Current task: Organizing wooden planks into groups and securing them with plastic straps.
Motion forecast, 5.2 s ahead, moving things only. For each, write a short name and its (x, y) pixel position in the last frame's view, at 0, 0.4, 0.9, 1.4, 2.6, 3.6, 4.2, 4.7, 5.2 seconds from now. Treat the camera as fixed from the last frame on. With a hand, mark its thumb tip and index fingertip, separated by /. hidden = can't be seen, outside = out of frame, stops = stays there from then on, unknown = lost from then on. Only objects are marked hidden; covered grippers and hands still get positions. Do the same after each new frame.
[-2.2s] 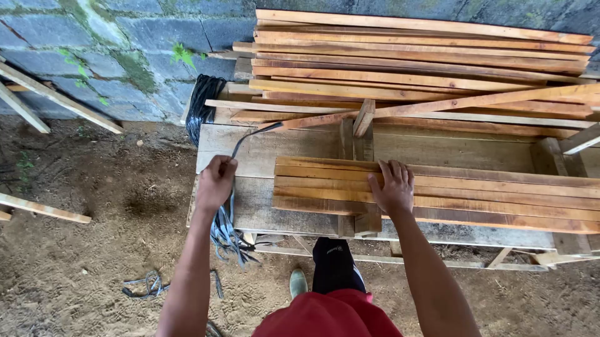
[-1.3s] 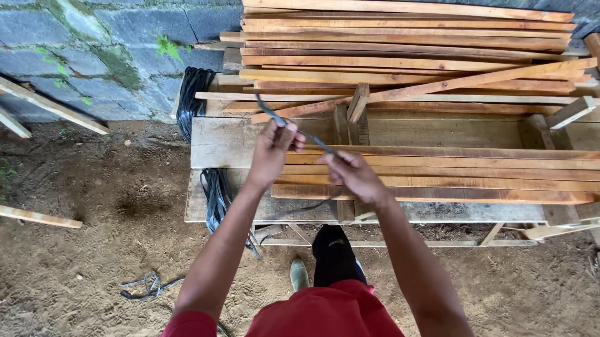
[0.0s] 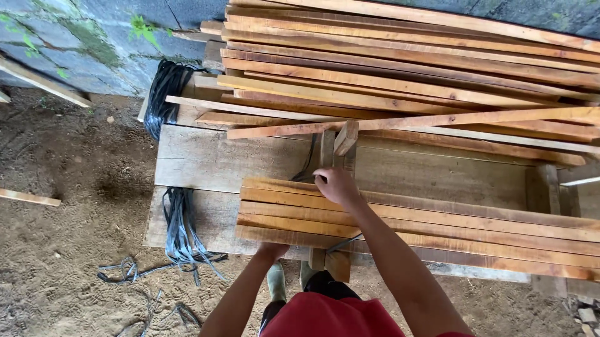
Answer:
black plastic strap: (314, 175) (298, 185) (318, 181) (317, 205) (326, 197) (313, 200) (316, 202) (306, 218) (308, 205)
left hand: (291, 246)/(291, 241) (306, 239)/(310, 229) (298, 257)/(304, 247) (297, 274)/(307, 272) (314, 225)/(324, 218) (321, 152)/(320, 157) (304, 165)/(302, 166) (310, 187)/(315, 196) (311, 169)/(311, 174)
right hand: (317, 179)/(315, 176) (313, 176)/(315, 188) (319, 182)/(315, 178) (309, 243)/(307, 236) (329, 187)/(317, 178) (320, 175)/(318, 172) (329, 167)/(327, 173) (323, 196)/(322, 199) (321, 183)/(310, 176)

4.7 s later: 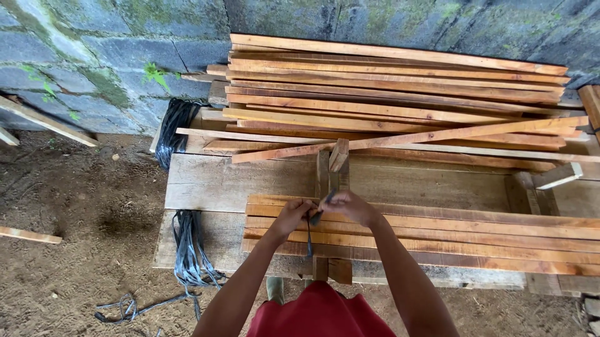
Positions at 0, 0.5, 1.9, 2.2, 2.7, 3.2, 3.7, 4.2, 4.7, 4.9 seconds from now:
black plastic strap: (308, 229) (309, 217) (313, 219) (310, 232) (312, 210) (312, 217) (311, 212) (309, 220) (309, 216) (309, 214)
left hand: (310, 200)/(315, 208) (311, 183)/(311, 189) (306, 177)/(316, 188) (305, 192)/(311, 208) (306, 214)/(313, 229) (316, 230)/(318, 229) (312, 216)/(314, 228) (318, 235)/(318, 233) (305, 212)/(310, 228) (305, 212)/(311, 228)
right hand: (323, 207)/(322, 210) (320, 196)/(310, 191) (319, 162)/(312, 170) (312, 161)/(310, 170) (307, 162)/(307, 178) (292, 176)/(301, 188) (298, 167)/(303, 178) (292, 181)/(299, 193) (293, 179)/(299, 187) (293, 175)/(298, 184)

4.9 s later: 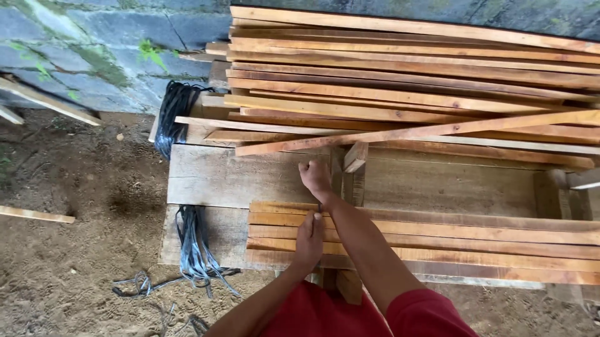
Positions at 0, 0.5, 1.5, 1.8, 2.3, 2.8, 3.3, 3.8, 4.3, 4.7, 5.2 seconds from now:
black plastic strap: (319, 210) (324, 211) (320, 222) stops
left hand: (315, 213)/(321, 230) (334, 225)/(331, 234) (309, 165)/(310, 178) (302, 160)/(308, 174) (322, 178)/(318, 198) (319, 186)/(318, 189) (321, 194)/(320, 191) (319, 190)/(317, 196) (320, 190)/(314, 196) (318, 197)/(320, 188) (315, 194)/(312, 191)
right hand: (302, 164)/(309, 173) (303, 171)/(308, 178) (329, 203)/(322, 200) (324, 207)/(316, 196) (321, 205)/(315, 198) (330, 187)/(322, 180) (308, 163)/(301, 163) (321, 203)/(322, 196) (322, 199)/(318, 194) stops

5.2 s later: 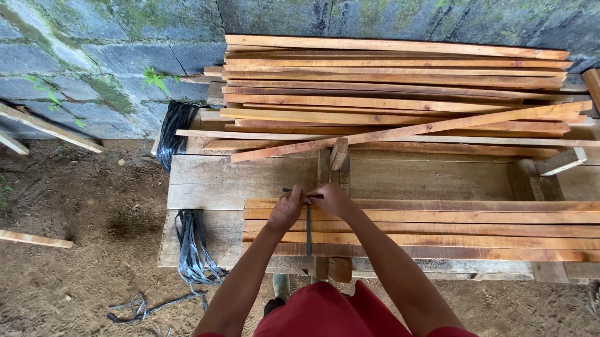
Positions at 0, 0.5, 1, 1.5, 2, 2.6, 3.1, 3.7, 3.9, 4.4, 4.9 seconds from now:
bundle of wooden planks: (438, 229) (438, 229) (438, 229) (438, 229) (438, 229) (438, 229) (438, 229) (438, 229) (434, 223) (442, 227) (433, 218)
left hand: (304, 199)/(301, 197) (304, 200)/(300, 197) (306, 199)/(303, 199) (306, 204)/(303, 205) (309, 202)/(303, 207) (308, 202)/(303, 204) (308, 205)/(304, 210) (311, 210)/(304, 209) (297, 209)/(287, 194) (299, 217)/(291, 195) (288, 239)/(285, 220)
right hand: (310, 200)/(306, 197) (309, 197)/(306, 199) (311, 198)/(309, 198) (308, 186)/(310, 187) (304, 182)/(308, 180) (299, 178)/(298, 185) (296, 179)/(304, 184) (297, 172)/(300, 178) (306, 182)/(310, 175) (336, 213)/(341, 192) (339, 218)/(343, 200)

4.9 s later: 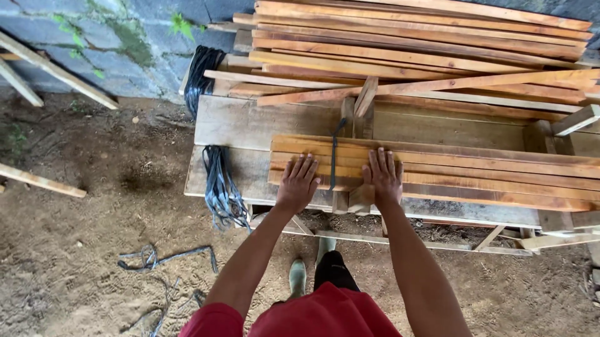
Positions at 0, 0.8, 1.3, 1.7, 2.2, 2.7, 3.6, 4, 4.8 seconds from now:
black plastic strap: hidden hidden hidden (230, 189) (317, 156) (443, 201) (508, 146) (528, 133) (479, 148)
left hand: (319, 179)/(318, 160) (240, 190)/(230, 190) (236, 187)/(234, 190) (223, 172)/(225, 175) (312, 169)/(317, 170) (442, 197)/(439, 198) (486, 152)/(483, 155) (517, 192)/(504, 163) (494, 211)/(498, 167)
right hand: (365, 167)/(372, 150) (364, 166)/(372, 150) (365, 167)/(371, 149) (364, 166)/(369, 149) (370, 176)/(370, 158) (450, 213)/(435, 200) (537, 164)/(532, 164) (535, 141)/(528, 139) (493, 155)/(488, 161)

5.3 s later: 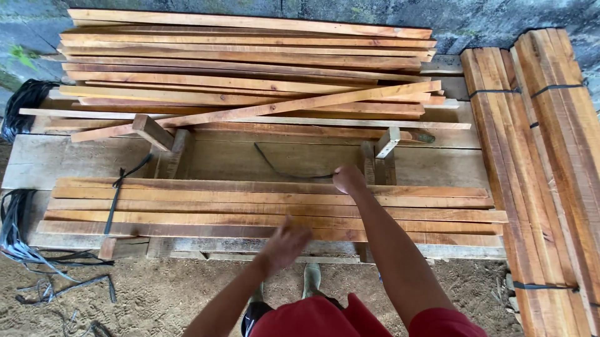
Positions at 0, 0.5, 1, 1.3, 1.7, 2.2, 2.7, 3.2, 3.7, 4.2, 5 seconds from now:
black plastic strap: (323, 177) (332, 183) (345, 173) (373, 217) (368, 206) (383, 220) (360, 203) (352, 197) (356, 201) (348, 209) (350, 202)
left hand: (297, 252)/(312, 233) (334, 229)/(332, 228) (334, 243)/(347, 235) (345, 257)/(360, 245) (348, 262)/(363, 245) (358, 266)/(363, 260) (361, 200)/(364, 196) (355, 164)/(349, 176) (361, 170)/(356, 171) (350, 181)/(351, 185) (336, 173)/(342, 180)
right hand: (336, 176)/(336, 179) (335, 179)/(336, 178) (349, 163)/(346, 170) (353, 173)/(350, 177) (373, 221)/(367, 220) (384, 215)/(371, 201) (363, 168)/(356, 170) (358, 165)/(349, 163) (360, 167)/(352, 166) (368, 179)/(370, 186) (371, 179)/(366, 179)

